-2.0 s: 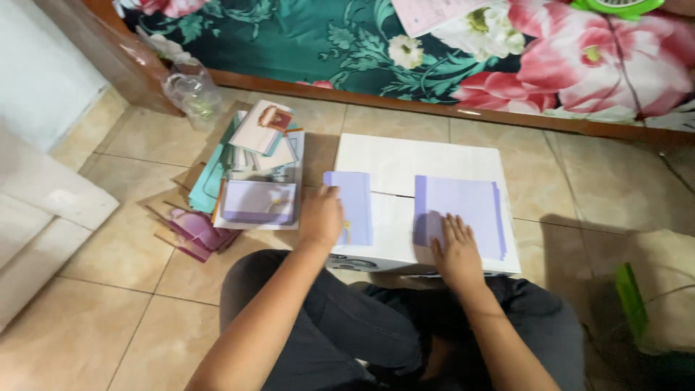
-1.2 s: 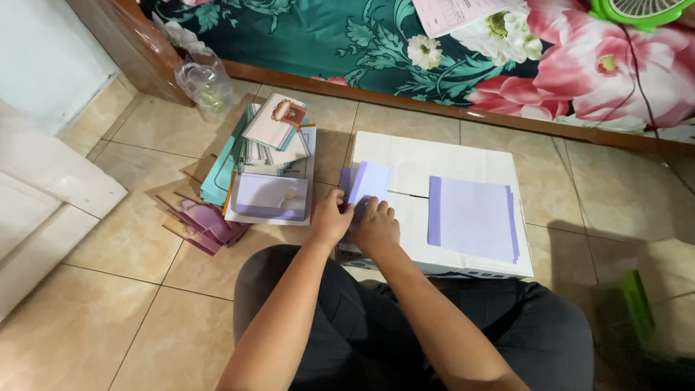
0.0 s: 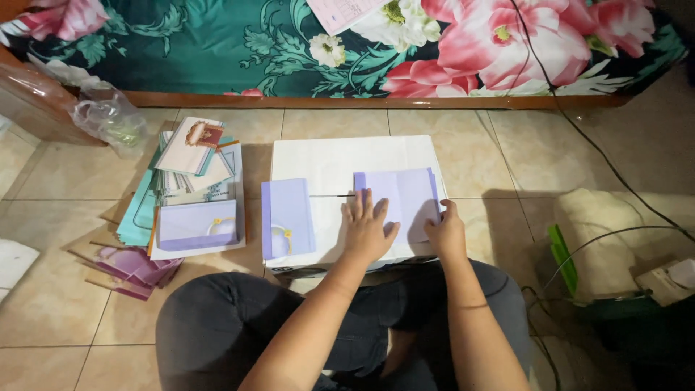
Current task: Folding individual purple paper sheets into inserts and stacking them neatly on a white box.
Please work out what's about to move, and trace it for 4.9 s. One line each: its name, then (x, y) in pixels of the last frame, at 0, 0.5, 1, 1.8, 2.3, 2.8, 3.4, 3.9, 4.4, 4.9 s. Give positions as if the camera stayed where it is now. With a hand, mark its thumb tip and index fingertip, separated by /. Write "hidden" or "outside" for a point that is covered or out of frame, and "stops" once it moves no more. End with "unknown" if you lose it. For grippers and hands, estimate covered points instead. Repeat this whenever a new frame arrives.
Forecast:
white cardboard box: (356, 200) (356, 200) (356, 200) (351, 188) (343, 167) (341, 172) (350, 202) (360, 201) (355, 217) (359, 210)
purple paper sheet: (396, 204) (401, 229) stops
left hand: (398, 225)/(384, 202) (392, 225)/(375, 200) (388, 219)/(373, 198) (291, 203)/(281, 181) (285, 180)/(276, 159) (286, 182)/(276, 164) (289, 225)/(278, 204) (297, 216)/(286, 194) (296, 237)/(282, 220) (308, 229)/(301, 210)
right hand: (427, 223)/(442, 204) (399, 214)/(399, 192) (402, 219)/(399, 200) (408, 204)/(413, 181) (398, 182)/(403, 162) (397, 186)/(406, 166) (412, 227)/(425, 206) (420, 224)/(433, 202) (416, 237)/(427, 216) (416, 231)/(427, 205)

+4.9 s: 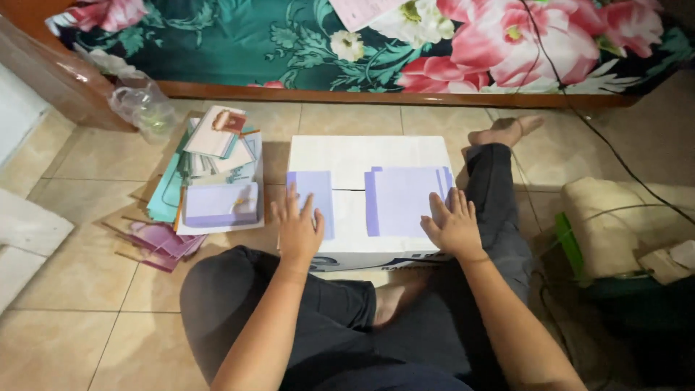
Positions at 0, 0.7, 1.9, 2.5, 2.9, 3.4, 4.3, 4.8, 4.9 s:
white cardboard box: (371, 198) (371, 198) (392, 167) (389, 190) (383, 202) stops
purple paper sheet: (409, 201) (409, 201) (409, 201) (409, 201) (409, 201) (409, 201) (425, 205) stops
left hand: (323, 213)/(317, 195) (382, 208)/(374, 197) (334, 182)/(306, 181) (316, 212)/(297, 222) (329, 238)/(311, 219) (407, 318)/(397, 316) (401, 206)/(381, 192) (402, 193)/(380, 192) (397, 194)/(377, 183)
right hand: (423, 219)/(435, 195) (421, 214)/(437, 199) (445, 182)/(458, 164) (449, 214)/(464, 200) (439, 223)/(458, 204) (435, 224)/(453, 199) (431, 222)/(455, 203) stops

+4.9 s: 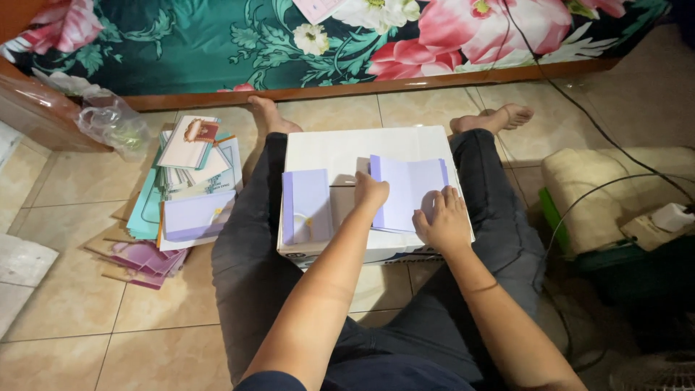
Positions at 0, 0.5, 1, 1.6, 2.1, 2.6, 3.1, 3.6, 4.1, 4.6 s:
white cardboard box: (371, 192) (371, 192) (371, 192) (371, 192) (371, 192) (371, 192) (372, 194) (368, 150) (375, 195) (364, 233)
purple paper sheet: (409, 194) (406, 197) (409, 196) (413, 192) (410, 187) (397, 205) (380, 229) stops
left hand: (381, 186)/(360, 176) (385, 185)/(361, 183) (390, 186)/(365, 175) (390, 187)/(380, 170) (384, 189)/(368, 168) (374, 200)/(363, 187) (302, 191)/(277, 189) (281, 145)/(275, 144) (259, 214)/(250, 201) (236, 242)/(245, 235)
right hand: (416, 212)/(437, 194) (416, 214)/(435, 195) (416, 213)/(436, 195) (424, 208)/(446, 185) (435, 195)/(438, 187) (427, 197)/(435, 197) (450, 187)/(464, 185) (440, 170)/(461, 151) (478, 216)/(500, 186) (464, 233)/(486, 208)

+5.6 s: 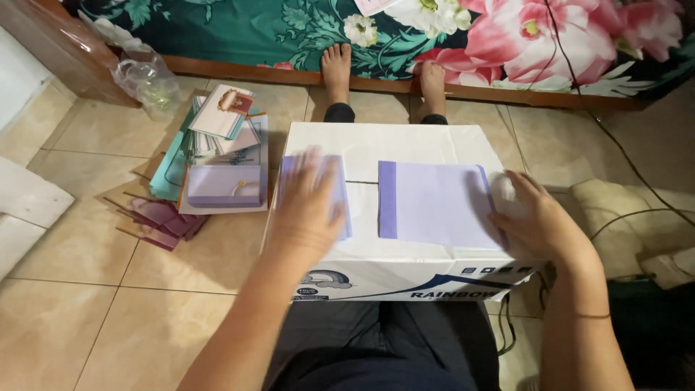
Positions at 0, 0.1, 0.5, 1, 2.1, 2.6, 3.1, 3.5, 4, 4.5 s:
purple paper sheet: (313, 197) (313, 197) (313, 197) (309, 208) (402, 205) (413, 204) (412, 199) (413, 199) (419, 189) (442, 200)
left hand: (338, 204)/(334, 157) (395, 210)/(390, 171) (395, 238)/(390, 211) (344, 240)/(338, 199) (403, 227)/(414, 224) (388, 234)/(397, 231) (392, 240)/(387, 236) (394, 246)/(389, 246) (399, 241)/(395, 241) (392, 236)/(413, 221)
right hand: (496, 221)/(504, 176) (489, 232)/(471, 195) (453, 219)/(460, 200) (401, 230)/(398, 203) (431, 216)/(429, 182) (434, 232)/(424, 197) (401, 249)/(391, 212) (412, 240)/(391, 214) (452, 213)/(439, 188) (485, 202)/(511, 200)

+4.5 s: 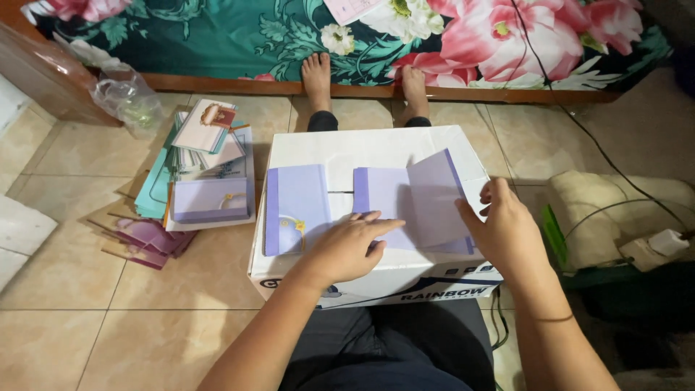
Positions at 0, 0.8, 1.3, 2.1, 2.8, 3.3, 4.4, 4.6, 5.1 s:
white cardboard box: (378, 206) (378, 206) (378, 206) (378, 206) (380, 189) stops
purple paper sheet: (298, 210) (298, 210) (298, 210) (298, 210) (298, 210) (298, 210) (298, 210) (298, 210) (305, 180)
left hand: (374, 243)/(393, 227) (373, 247)/(398, 237) (377, 243)/(391, 221) (270, 237)/(244, 212) (270, 212)/(249, 184) (363, 201)/(357, 180) (360, 209)/(363, 195) (359, 206)/(363, 190) (303, 214)/(298, 190)
right hand: (461, 203)/(485, 199) (393, 223)/(392, 191) (412, 254)/(408, 220) (419, 232)/(410, 205) (413, 210)/(407, 193) (418, 213)/(413, 193) (382, 184)/(401, 163) (382, 211)/(396, 183) (388, 221)/(399, 196)

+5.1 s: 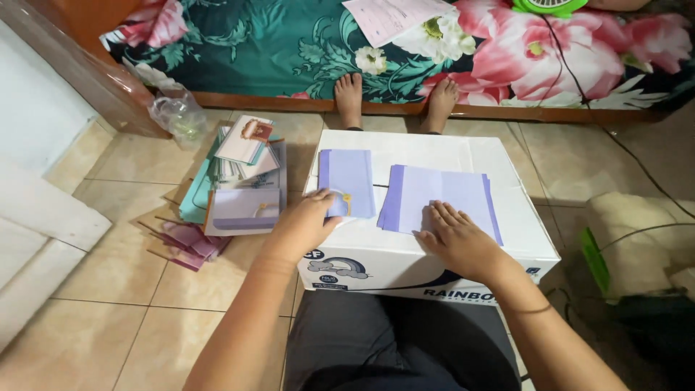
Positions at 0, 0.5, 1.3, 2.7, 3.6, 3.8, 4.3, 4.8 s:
purple paper sheet: (346, 184) (414, 198) (451, 161) (436, 205) stops
left hand: (338, 219)/(335, 197) (399, 183)/(413, 178) (431, 191)/(434, 197) (430, 234)/(419, 208) (416, 226)/(411, 202) stops
right hand: (420, 231)/(431, 209) (489, 166)/(462, 167) (436, 188)/(444, 179) (447, 242)/(432, 226) (421, 233)/(421, 214) (423, 200)/(428, 181) (428, 253)/(431, 229) (424, 199)/(430, 178)

